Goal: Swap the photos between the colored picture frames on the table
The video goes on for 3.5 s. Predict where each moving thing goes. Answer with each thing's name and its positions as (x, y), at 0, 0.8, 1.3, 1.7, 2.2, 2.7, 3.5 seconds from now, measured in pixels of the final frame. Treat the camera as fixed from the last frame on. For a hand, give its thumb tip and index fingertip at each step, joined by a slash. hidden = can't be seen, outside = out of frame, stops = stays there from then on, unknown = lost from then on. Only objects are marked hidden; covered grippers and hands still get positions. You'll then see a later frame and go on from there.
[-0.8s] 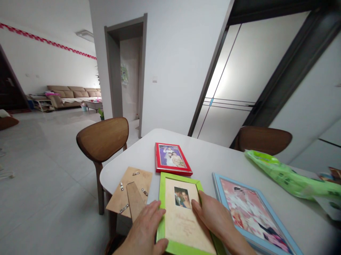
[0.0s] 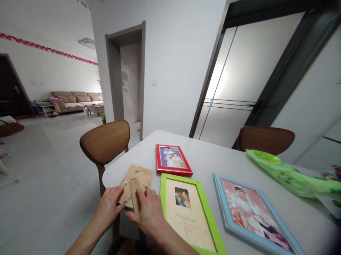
brown backing board of the green frame: (135, 188) (187, 206) (188, 208) (188, 206) (188, 206) (187, 204) (182, 200)
left hand: (120, 202)/(125, 190) (179, 237)/(179, 231) outside/(178, 235) outside/(178, 235) (179, 254)/(178, 236) (178, 253)/(178, 234) outside/(173, 237)
right hand: (133, 212)/(138, 190) (205, 237)/(200, 222) (206, 213)/(201, 210) (204, 205)/(200, 207) (206, 208)/(202, 210) (197, 245)/(187, 238) (174, 208)/(169, 206)

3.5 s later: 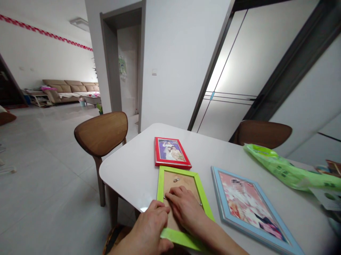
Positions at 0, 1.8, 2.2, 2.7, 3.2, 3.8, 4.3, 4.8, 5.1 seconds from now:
green picture frame: (184, 204) (264, 202) (265, 195) (252, 203) stops
blue photo of a woman in a yellow dress: hidden (268, 202) (265, 194) (251, 202) stops
large red picture frame: (172, 152) (172, 152) (172, 152) (172, 149) (183, 166) (180, 209) (175, 207) stops
brown backing board of the large red frame: hidden hidden hidden hidden hidden (183, 205) (176, 204) (174, 206) (173, 206)
purple wedding photo: (171, 151) (171, 151) (171, 151) (172, 147) (183, 164) hidden hidden hidden hidden
left hand: (171, 246)/(171, 228) (251, 212)/(231, 180) (244, 207)/(235, 188) (189, 173)/(191, 159) (187, 183)/(189, 180) (165, 196)/(159, 175) (153, 201)/(154, 180) stops
right hand: (173, 200)/(168, 198) (287, 222)/(273, 210) (288, 199)/(280, 196) (264, 190)/(257, 182) (198, 171)/(189, 166) (175, 238)/(167, 220) (163, 237)/(154, 218) (192, 198)/(186, 195) (178, 196)/(173, 192)

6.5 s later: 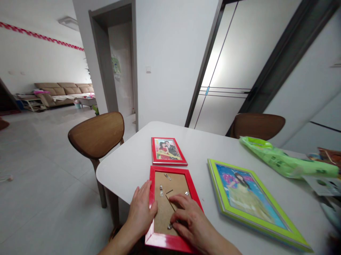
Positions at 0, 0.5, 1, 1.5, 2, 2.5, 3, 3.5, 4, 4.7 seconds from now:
large red picture frame: (174, 207) (174, 205) (182, 209) (179, 205) (184, 204) (180, 202) stops
brown backing board of the large red frame: (173, 204) (173, 205) (154, 197) (130, 197) (115, 194) stops
purple wedding photo: hidden hidden (181, 207) (181, 207) (179, 197) (144, 191) (146, 196) (145, 193) (173, 195) (179, 200)
left hand: (152, 200)/(151, 181) (155, 201)/(152, 184) (143, 182)/(143, 186) (120, 185)/(118, 185) (197, 235)/(193, 196) (131, 202)/(131, 181) (127, 210)/(131, 195) (150, 220)/(158, 193) (163, 195)/(159, 178) (167, 228)/(170, 204)
right hand: (176, 223)/(171, 220) (183, 211)/(175, 193) (187, 192)/(184, 180) (197, 195)/(196, 179) (196, 186)/(199, 172) (197, 191)/(196, 178) (194, 193)/(191, 182) (157, 185)/(153, 177) (187, 185)/(185, 175) (189, 183)/(183, 175)

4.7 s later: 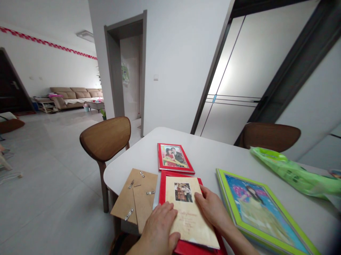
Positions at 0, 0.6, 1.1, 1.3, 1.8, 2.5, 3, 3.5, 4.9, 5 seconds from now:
brown backing board of the large red frame: (136, 197) (136, 197) (138, 192) (157, 196) (185, 209) (185, 208) (185, 208) (185, 209) (184, 211) (184, 211)
purple wedding photo: (188, 210) (185, 211) (266, 207) stops
left hand: (175, 238)/(177, 213) (152, 237)/(159, 204) (122, 212)/(129, 192) (141, 218)/(146, 194) (178, 239)/(178, 215) outside/(181, 233) outside/(178, 236) outside/(177, 238) outside/(178, 237) outside/(178, 238)
right hand: (197, 192)/(191, 184) (196, 195)/(196, 186) (141, 221)/(142, 199) (168, 224)/(165, 201) (205, 244)/(198, 222) (203, 239)/(198, 222) (199, 210)/(197, 205) (199, 227)/(193, 212) (181, 186)/(178, 186) (183, 181)/(182, 185)

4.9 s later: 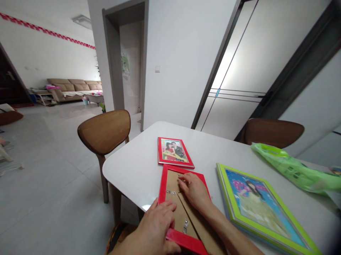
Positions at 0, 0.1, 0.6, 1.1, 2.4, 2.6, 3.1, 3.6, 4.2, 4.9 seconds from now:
large red picture frame: (184, 206) (184, 207) (184, 203) (216, 193) (262, 201) stops
brown backing board of the large red frame: (183, 205) (183, 205) (184, 201) (216, 191) hidden hidden hidden hidden hidden hidden
small red picture frame: (174, 152) (174, 152) (174, 152) (174, 152) (175, 153) (176, 171) (180, 193) (170, 187) (174, 197) (176, 198)
brown backing board of the small red frame: hidden hidden hidden hidden hidden hidden hidden (170, 185) (174, 194) (175, 194)
photo of a couple in red dress and dark suit: (174, 151) (174, 151) (174, 151) (174, 151) (174, 151) (175, 169) (180, 188) hidden hidden hidden
left hand: outside/(176, 230) outside/(176, 231) (184, 229)/(189, 230) (228, 230)/(220, 215) (183, 173)/(180, 162) (181, 203)/(178, 183) (193, 233)/(195, 220) (154, 205)/(149, 184) (161, 233)/(161, 201) (164, 237)/(163, 212)
right hand: (180, 181)/(177, 180) (182, 176)/(181, 179) (189, 173)/(187, 178) (213, 200)/(196, 188) (232, 202)/(221, 187) (203, 198)/(201, 184) (214, 199)/(213, 183) (177, 205)/(173, 191) (179, 218)/(170, 209) (162, 188)/(159, 188)

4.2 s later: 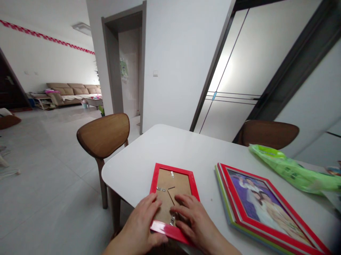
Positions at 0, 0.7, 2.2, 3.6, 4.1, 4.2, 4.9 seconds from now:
small red picture frame: (174, 200) (176, 201) (178, 203) (181, 211) (182, 202) (184, 203) (186, 199)
brown backing board of the small red frame: (174, 197) (176, 197) (176, 202) (172, 191) (139, 188) (140, 188) (130, 190)
photo of a couple in red dress and dark suit: hidden hidden hidden hidden (182, 201) (182, 201) (173, 179)
left hand: (162, 237)/(161, 204) (164, 241)/(163, 216) (167, 251)/(164, 222) (162, 188)/(163, 182) (128, 184)/(128, 179) (127, 184)/(125, 175) (176, 204)/(179, 181)
right hand: (179, 221)/(170, 213) (162, 192)/(159, 191) (174, 176)/(172, 175) (180, 193)/(176, 183) (204, 203)/(201, 188) (205, 201)/(203, 185) (201, 189)/(205, 175)

